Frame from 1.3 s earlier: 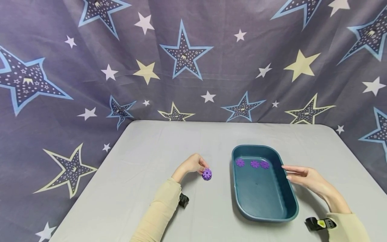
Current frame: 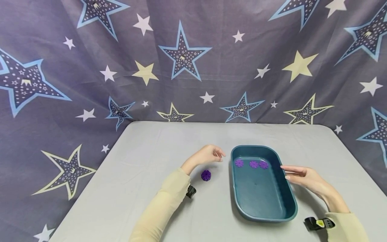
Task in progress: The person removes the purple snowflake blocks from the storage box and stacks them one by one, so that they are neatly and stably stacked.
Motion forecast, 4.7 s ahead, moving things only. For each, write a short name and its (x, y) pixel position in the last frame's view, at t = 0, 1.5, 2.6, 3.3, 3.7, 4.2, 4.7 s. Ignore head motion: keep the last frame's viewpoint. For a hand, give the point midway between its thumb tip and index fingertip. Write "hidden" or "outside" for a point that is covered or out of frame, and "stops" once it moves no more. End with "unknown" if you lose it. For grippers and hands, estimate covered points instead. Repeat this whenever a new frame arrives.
left hand: (219, 158) (244, 163) (238, 162) (237, 163) (238, 164) (239, 162) (241, 161)

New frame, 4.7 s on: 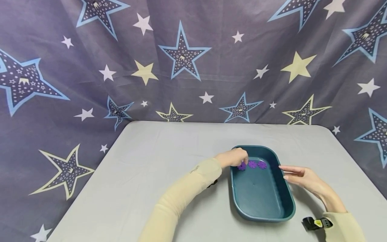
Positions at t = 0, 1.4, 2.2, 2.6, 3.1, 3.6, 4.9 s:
purple snowflake block: (242, 166) (244, 162) (230, 160) (223, 163) (214, 167) (207, 172) (205, 174)
left hand: (240, 161) (240, 158) (225, 156) (218, 159) (208, 163) (203, 168) (202, 169)

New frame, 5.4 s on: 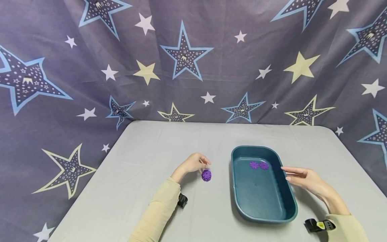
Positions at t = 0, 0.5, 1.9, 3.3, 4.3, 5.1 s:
left hand: (204, 165) (215, 160) (246, 160) (252, 164) (253, 167) (249, 167)

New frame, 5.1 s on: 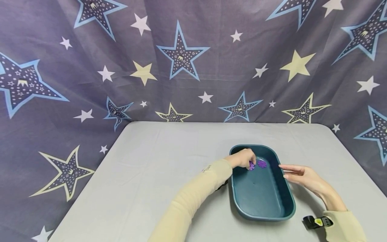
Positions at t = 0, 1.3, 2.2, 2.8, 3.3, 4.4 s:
purple snowflake block: (251, 166) (251, 168) (247, 165) (238, 163) (229, 163) (211, 168)
left hand: (247, 166) (248, 163) (244, 161) (234, 159) (223, 159) (206, 165)

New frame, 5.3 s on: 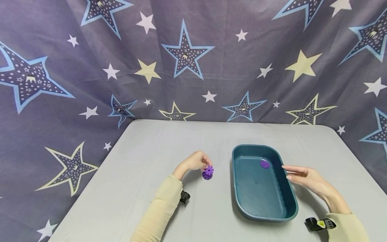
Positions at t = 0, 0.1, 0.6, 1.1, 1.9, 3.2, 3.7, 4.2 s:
left hand: (205, 166) (205, 167) (204, 167) (203, 167) (214, 159) (247, 157) (258, 161) (261, 162)

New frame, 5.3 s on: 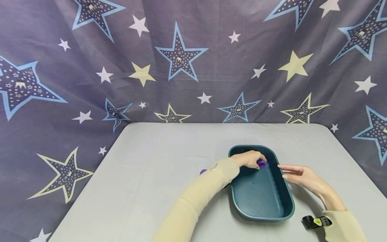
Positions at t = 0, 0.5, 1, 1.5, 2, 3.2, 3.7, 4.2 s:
purple snowflake block: (261, 164) (261, 165) (261, 166) (258, 167) (257, 167) (257, 170) (253, 166) (238, 163)
left hand: (259, 164) (258, 166) (258, 167) (255, 168) (253, 168) (254, 166) (249, 164) (234, 159)

